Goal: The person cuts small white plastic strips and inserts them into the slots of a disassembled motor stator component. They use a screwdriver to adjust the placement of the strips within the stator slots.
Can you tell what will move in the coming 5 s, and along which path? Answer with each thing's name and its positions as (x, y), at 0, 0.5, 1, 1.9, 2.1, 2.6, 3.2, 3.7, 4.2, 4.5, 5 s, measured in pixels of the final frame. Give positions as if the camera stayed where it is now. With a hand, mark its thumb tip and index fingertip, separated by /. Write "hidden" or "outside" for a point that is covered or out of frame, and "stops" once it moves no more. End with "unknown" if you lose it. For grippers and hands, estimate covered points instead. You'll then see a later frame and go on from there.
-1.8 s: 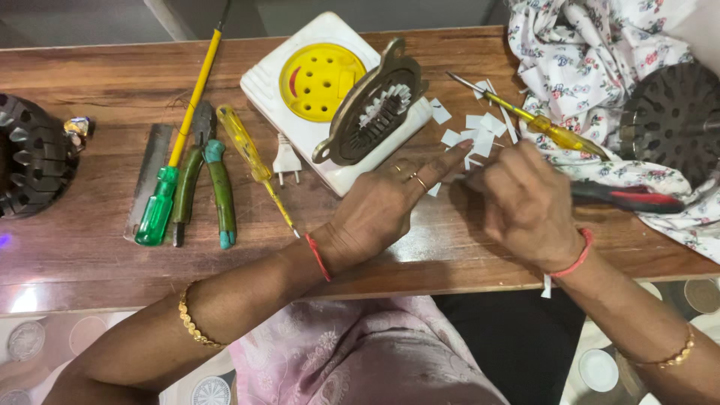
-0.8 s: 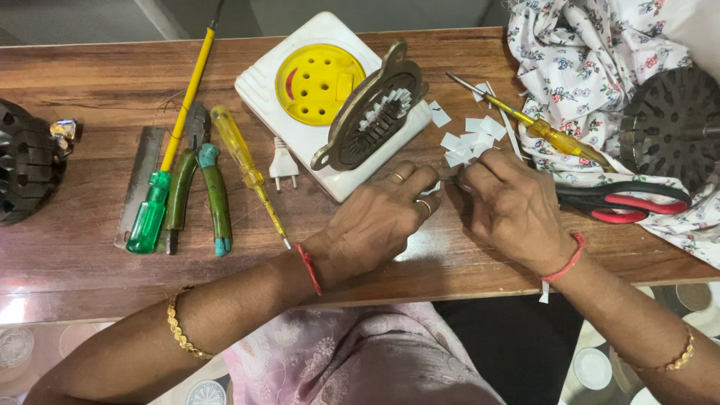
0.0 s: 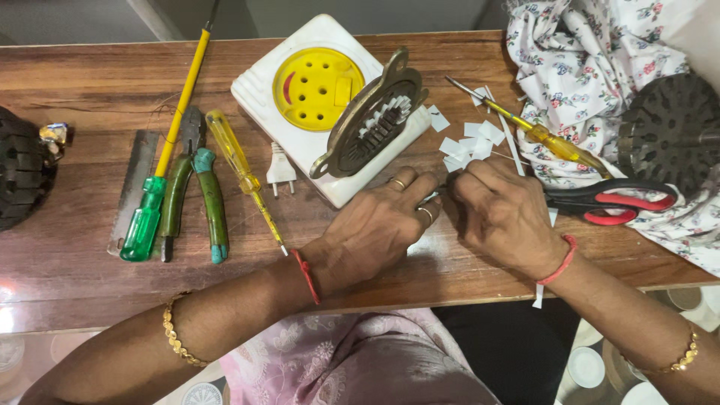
scissors with red and black handles: (576, 198) (569, 201) (572, 200) (569, 211) (576, 217) (613, 214) stops
small white plastic strip: (431, 196) (428, 195) (426, 195) (429, 191) (429, 191) (417, 210) (434, 186) (447, 167) (440, 166) (444, 173) (446, 172)
left hand: (409, 223)/(431, 205) (406, 221)/(433, 192) (404, 227)/(432, 199) (406, 233)/(426, 205) (407, 233)/(429, 205) (404, 209)/(435, 163) (435, 188)/(440, 177) (431, 169)/(440, 162) (433, 170)/(427, 174) (438, 178)/(435, 178) (435, 176)/(438, 172)
right hand: (464, 199)/(460, 193) (468, 193)/(461, 190) (459, 196)/(457, 191) (455, 196)/(456, 190) (461, 193)/(459, 188) (435, 275)/(428, 210) (475, 199)/(464, 189) (461, 171)/(454, 156) (449, 187)/(448, 157) (447, 190)/(450, 163) (456, 183)/(454, 162)

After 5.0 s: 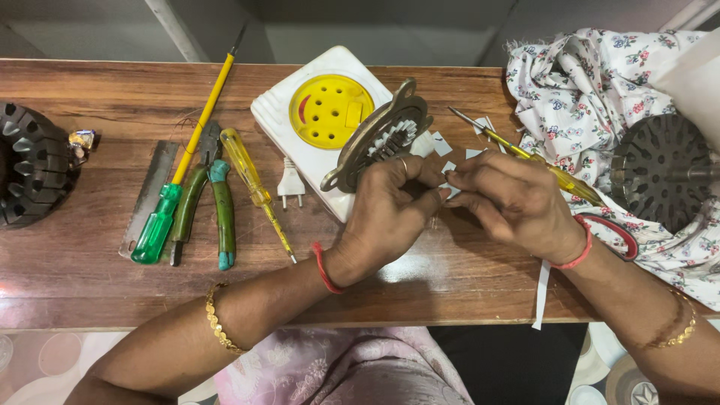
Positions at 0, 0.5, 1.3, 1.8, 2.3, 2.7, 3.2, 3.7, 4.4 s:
small white plastic strip: (449, 191) (445, 199) (450, 194) (454, 193) (425, 141) (409, 150) (411, 152) hidden hidden
left hand: (438, 194)/(441, 191) (439, 200)/(437, 202) (437, 203)/(437, 200) (432, 201)/(438, 195) (343, 40)/(346, 58) (368, 75)/(363, 64) (382, 99)/(366, 77) (387, 97)/(366, 75) (382, 98)/(372, 78)
right hand: (458, 201)/(457, 182) (455, 207)/(454, 189) (460, 199)/(468, 194) (460, 205)/(464, 190) (447, 160)/(435, 158) (428, 159)/(417, 151) (427, 154)/(417, 145) (431, 155)/(417, 145) (423, 163)/(418, 156)

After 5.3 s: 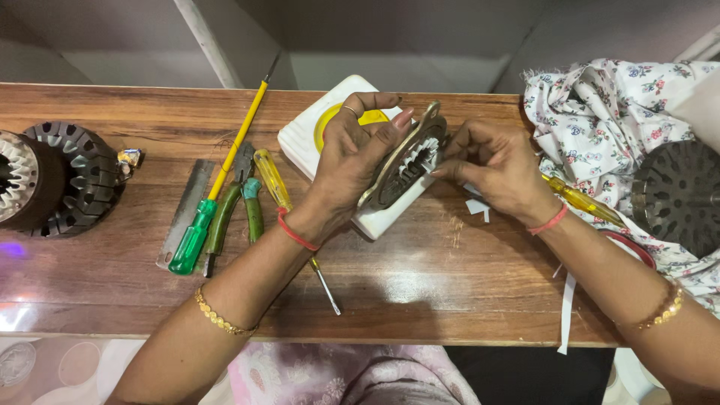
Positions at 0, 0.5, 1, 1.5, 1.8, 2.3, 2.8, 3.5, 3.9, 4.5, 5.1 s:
small white plastic strip: (429, 178) (430, 173) (433, 164) (429, 170) (416, 168) hidden hidden hidden hidden hidden hidden
left hand: (401, 124)/(395, 101) (401, 124)/(398, 103) (401, 123)/(395, 102) (400, 122)/(397, 102) (403, 121)/(400, 103) (400, 121)/(398, 102) (401, 125)/(395, 105) (411, 125)/(385, 96) (412, 128)/(382, 100) (413, 128)/(399, 103) (414, 133)/(410, 111)
right hand: (441, 166)/(447, 159) (442, 158)/(450, 159) (437, 164)/(442, 156) (436, 171)/(435, 167) (436, 173)/(434, 168) (439, 152)/(456, 123) (428, 163)/(434, 132) (430, 169)/(428, 132) (432, 170)/(427, 137) (430, 170)/(427, 138) (440, 175)/(425, 144)

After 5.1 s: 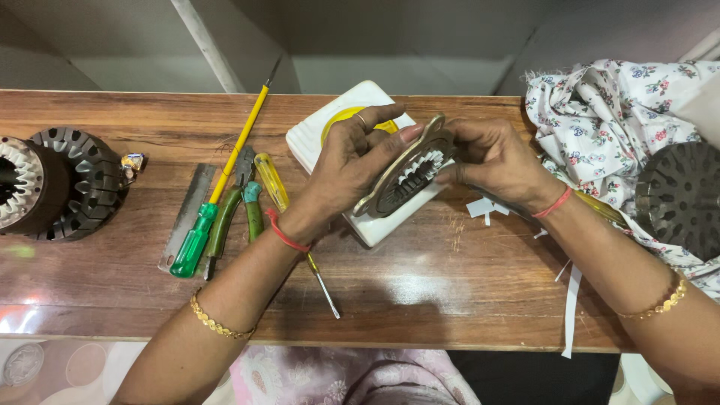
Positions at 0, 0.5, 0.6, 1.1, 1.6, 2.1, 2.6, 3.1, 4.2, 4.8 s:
yellow tester screwdriver: (592, 204) (592, 204) (592, 204) (592, 204) (592, 204) (592, 204) (535, 156) (504, 208) (454, 166) (452, 169)
left hand: (410, 134)/(408, 112) (405, 132)/(413, 112) (406, 133)/(416, 120) (439, 131)/(401, 93) (423, 113)/(407, 95) (415, 140)/(396, 99) (399, 153)/(394, 106) (403, 155)/(400, 112) (419, 149)/(431, 135) (426, 149)/(434, 137)
right hand: (439, 176)/(424, 144) (439, 171)/(425, 146) (441, 171)/(427, 143) (446, 149)/(437, 142) (456, 134)/(449, 116) (512, 120)/(509, 101) (558, 183)/(558, 164) (543, 255)/(523, 224) (502, 210)/(467, 171) (499, 233)/(469, 181)

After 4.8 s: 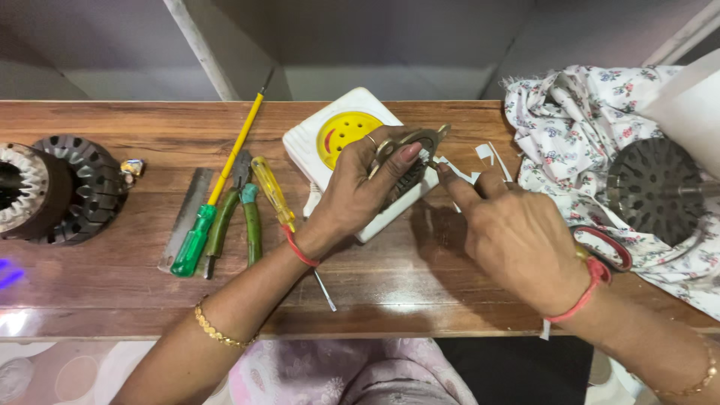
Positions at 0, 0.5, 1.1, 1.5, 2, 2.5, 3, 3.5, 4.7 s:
bronze motor stator with white slot liners: (406, 164) (408, 160) (421, 161) (396, 153) (388, 161) stops
yellow tester screwdriver: (441, 169) (545, 157) (477, 142) stops
small white plastic strip: hidden hidden hidden (443, 167) (443, 167) (443, 169) (457, 183) (446, 204) (453, 199)
left hand: (416, 150)/(423, 139) (411, 153)/(396, 114) (422, 180)/(424, 143) (408, 141)/(393, 124) (457, 302)/(469, 283) (462, 281)/(472, 262) (446, 213)/(439, 179) (441, 200)/(444, 201) (441, 208)/(450, 205)
right hand: (484, 228)/(456, 180) (558, 169)/(556, 156) (441, 170)/(440, 168) (462, 164)/(451, 157) (453, 167)/(444, 151) (446, 186)/(446, 158) (461, 188)/(465, 181) (458, 211)/(453, 199) (464, 201)/(457, 205)

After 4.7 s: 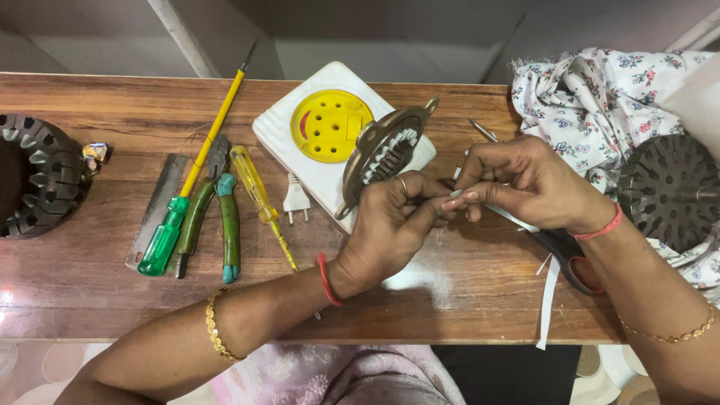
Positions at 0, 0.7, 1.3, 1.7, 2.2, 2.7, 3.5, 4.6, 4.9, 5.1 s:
small white plastic strip: (456, 195) (453, 199) (452, 211) (455, 224) (457, 209) (450, 206) (439, 208) (445, 210) (447, 212) (444, 218)
left hand: (443, 204)/(452, 201) (449, 207)/(452, 206) (444, 218)/(443, 221) (441, 222)/(443, 223) (450, 207)/(454, 205) (438, 202)/(458, 160) (435, 191)/(450, 156) (446, 198)/(447, 203) (452, 203)/(452, 207) (450, 203)/(450, 205)
right hand: (468, 197)/(460, 200) (465, 201)/(459, 206) (470, 216)/(458, 217) (470, 236)/(466, 232) (468, 231)/(474, 225) (470, 212)/(460, 204) (456, 217)/(452, 212) (466, 217)/(459, 205) (463, 216)/(461, 208) (466, 219)/(465, 216)

